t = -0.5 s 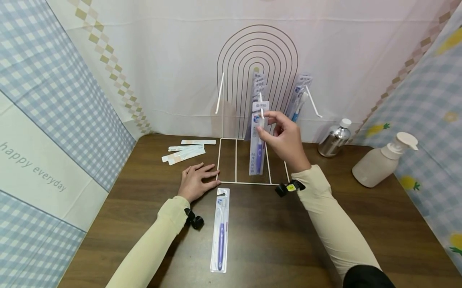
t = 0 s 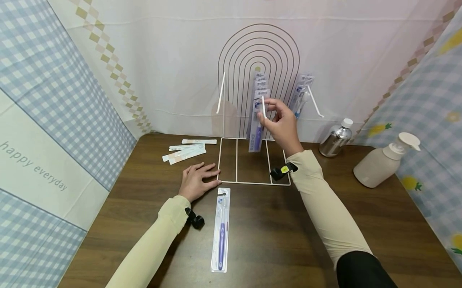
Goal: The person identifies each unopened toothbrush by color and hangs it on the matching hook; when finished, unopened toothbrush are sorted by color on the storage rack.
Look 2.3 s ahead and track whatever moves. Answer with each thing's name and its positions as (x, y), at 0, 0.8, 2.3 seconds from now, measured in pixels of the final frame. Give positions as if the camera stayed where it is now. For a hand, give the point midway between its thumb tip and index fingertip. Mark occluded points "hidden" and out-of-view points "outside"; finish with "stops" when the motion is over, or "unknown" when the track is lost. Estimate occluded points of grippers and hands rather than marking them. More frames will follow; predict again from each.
packaged purple toothbrush: (221, 230) (221, 230) (235, 215)
right hand: (262, 109) (242, 159) (235, 191)

